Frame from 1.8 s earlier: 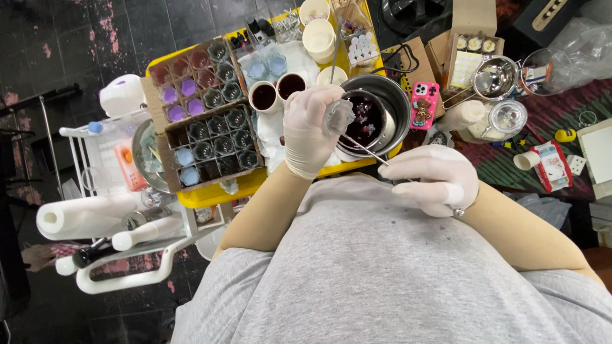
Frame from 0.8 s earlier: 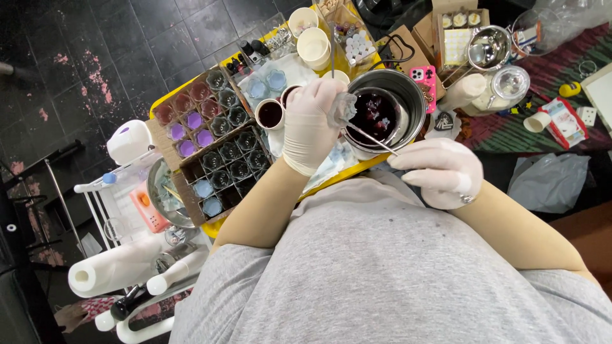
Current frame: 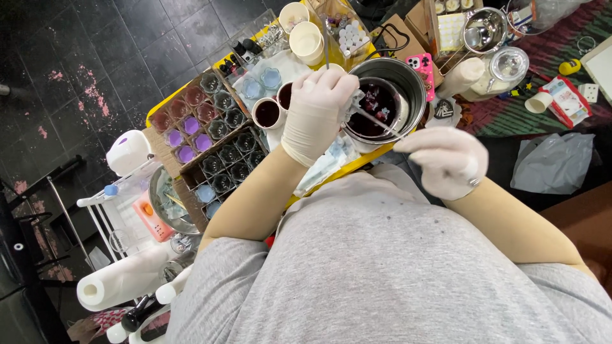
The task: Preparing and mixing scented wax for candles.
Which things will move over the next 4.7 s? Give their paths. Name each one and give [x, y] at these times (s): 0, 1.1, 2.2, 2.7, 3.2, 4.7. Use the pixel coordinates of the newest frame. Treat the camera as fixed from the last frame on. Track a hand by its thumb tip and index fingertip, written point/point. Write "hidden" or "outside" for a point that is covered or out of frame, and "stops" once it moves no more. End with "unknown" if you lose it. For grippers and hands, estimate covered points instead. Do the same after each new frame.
small clear glass candle holder: [348, 104] [357, 92] [355, 92] [357, 91] [358, 93] [322, 136]
long metal stirring spoon with ball end: [409, 142] [423, 114] [413, 114] [400, 113] [403, 104] [439, 77]
left hand: [343, 98]/[355, 85] [350, 86]/[363, 77] [346, 85]/[361, 76] [350, 84]/[361, 75] [351, 85]/[360, 78] [329, 150]/[324, 119]
right hand: [419, 156]/[415, 155] [441, 117]/[435, 114] [426, 114]/[423, 114] [405, 118]/[403, 113] [404, 105]/[400, 101] [466, 53]/[461, 50]

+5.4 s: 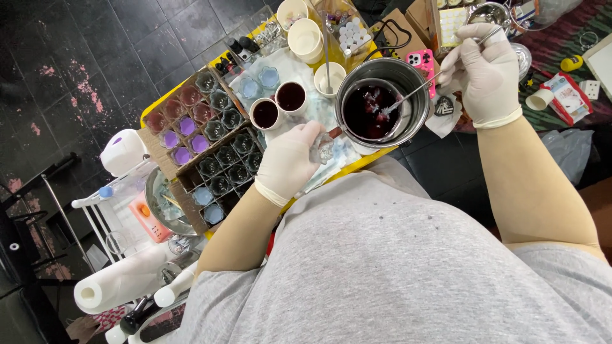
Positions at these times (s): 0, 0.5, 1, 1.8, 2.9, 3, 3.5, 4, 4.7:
small clear glass candle holder: [321, 148] [324, 148] [324, 149] [324, 147] [329, 145] [331, 144] [333, 141] [331, 145] [327, 145]
long metal stirring spoon with ball end: [446, 70] [453, 64] [459, 58] [445, 60] [476, 45] [474, 48] [446, 56] [457, 48] [436, 52]
right hand: [467, 40]/[463, 38] [476, 32]/[470, 34] [486, 21]/[480, 28] [465, 30]/[460, 33] [514, 7]/[504, 16] [511, 11]/[500, 20] [474, 22]/[466, 19] [488, 7]/[479, 10] [461, 18]/[451, 12]

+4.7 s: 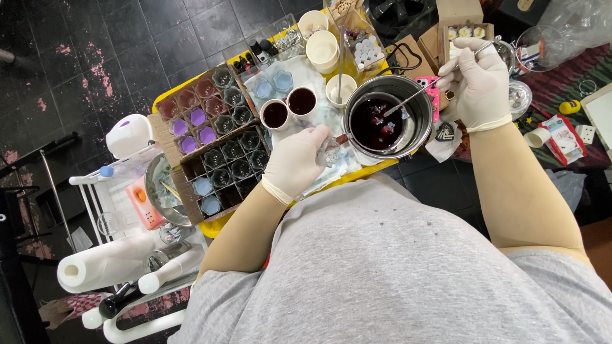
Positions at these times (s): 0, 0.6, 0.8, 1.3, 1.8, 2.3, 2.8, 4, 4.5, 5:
small clear glass candle holder: [328, 151] [327, 152] [326, 152] [324, 150] [343, 139] [354, 132] [357, 149] [354, 157] [355, 155] [359, 152]
long metal stirring spoon with ball end: [441, 77] [453, 74] [446, 79] [479, 69] [467, 118] [491, 142] [483, 137] [440, 172] [444, 158] [444, 153]
left hand: [321, 152]/[329, 137] [322, 156]/[328, 139] [320, 155]/[327, 140] [320, 151]/[325, 137] [349, 139]/[350, 119] [374, 149]/[360, 117] [378, 166]/[365, 137] [362, 161]/[355, 139] [360, 159]/[355, 141] [364, 157]/[360, 136]
right hand: [467, 49]/[458, 43] [481, 51]/[473, 39] [469, 59]/[466, 48] [518, 46]/[516, 39] [531, 112]/[524, 101] [542, 140]/[545, 111] [532, 132]/[527, 117] [458, 177]/[449, 178] [468, 163]/[461, 161] [468, 163]/[464, 161]

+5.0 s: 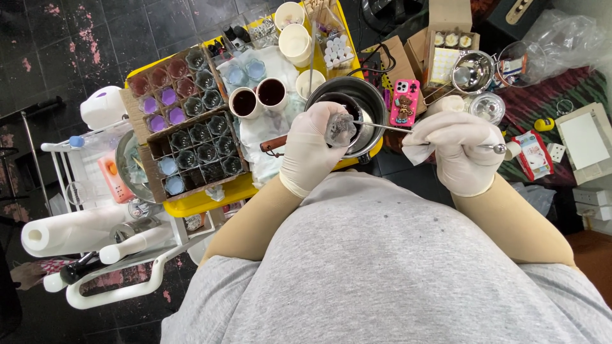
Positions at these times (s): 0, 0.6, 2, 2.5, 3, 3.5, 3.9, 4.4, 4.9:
long metal stirring spoon with ball end: [419, 134] [418, 136] [391, 149] [392, 149] [393, 151] [390, 148] [390, 149] [397, 142] [392, 135]
right hand: [440, 145]/[436, 143] [435, 144]/[431, 146] [392, 157]/[386, 160] [399, 149]/[386, 158] [397, 157]/[391, 161] [395, 153]/[389, 158] [393, 154]/[388, 159] [404, 145]/[396, 152] [395, 140]/[390, 147]

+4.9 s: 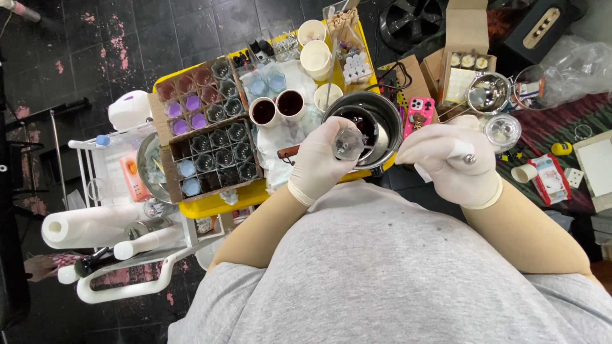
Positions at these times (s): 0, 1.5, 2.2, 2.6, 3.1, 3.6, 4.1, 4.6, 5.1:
long metal stirring spoon with ball end: [409, 150] [407, 167] [419, 160] [423, 158] [422, 159] [423, 158] [429, 158] [403, 178] [410, 176]
left hand: [358, 153]/[355, 132] [371, 157]/[356, 133] [367, 157]/[355, 133] [363, 152]/[357, 138] [365, 152]/[353, 134] [363, 146]/[350, 131] [371, 154]/[360, 118] [356, 145]/[347, 126] [351, 142]/[343, 126]
right hand: [413, 155]/[407, 161] [414, 168]/[404, 173] [433, 159]/[425, 167] [439, 166]/[426, 172] [440, 169]/[430, 170] [441, 174]/[428, 170] [445, 170]/[436, 164] [420, 193]/[399, 193] [427, 188]/[413, 192]

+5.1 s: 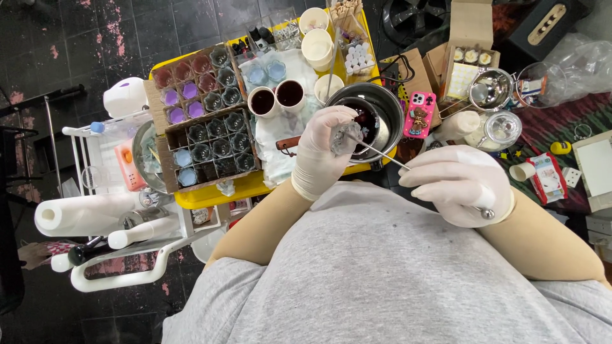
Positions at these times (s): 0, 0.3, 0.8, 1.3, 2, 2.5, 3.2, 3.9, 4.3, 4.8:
long metal stirring spoon with ball end: [414, 172] [403, 173] [415, 167] [396, 176] [402, 163] [419, 157] [421, 181] [405, 183] [408, 178] [409, 170]
left hand: [353, 137]/[346, 119] [360, 137]/[348, 114] [362, 139]/[350, 115] [363, 137]/[350, 113] [361, 136]/[354, 118] [369, 137]/[350, 121] [356, 130]/[337, 119] stops
right hand: [430, 185]/[416, 189] [410, 190]/[399, 190] [428, 176]/[415, 182] [408, 188]/[386, 193] [416, 177]/[397, 175] [421, 155]/[416, 164] [435, 205]/[427, 204] [411, 208]/[398, 197] [421, 187]/[403, 188] [425, 173]/[405, 175]

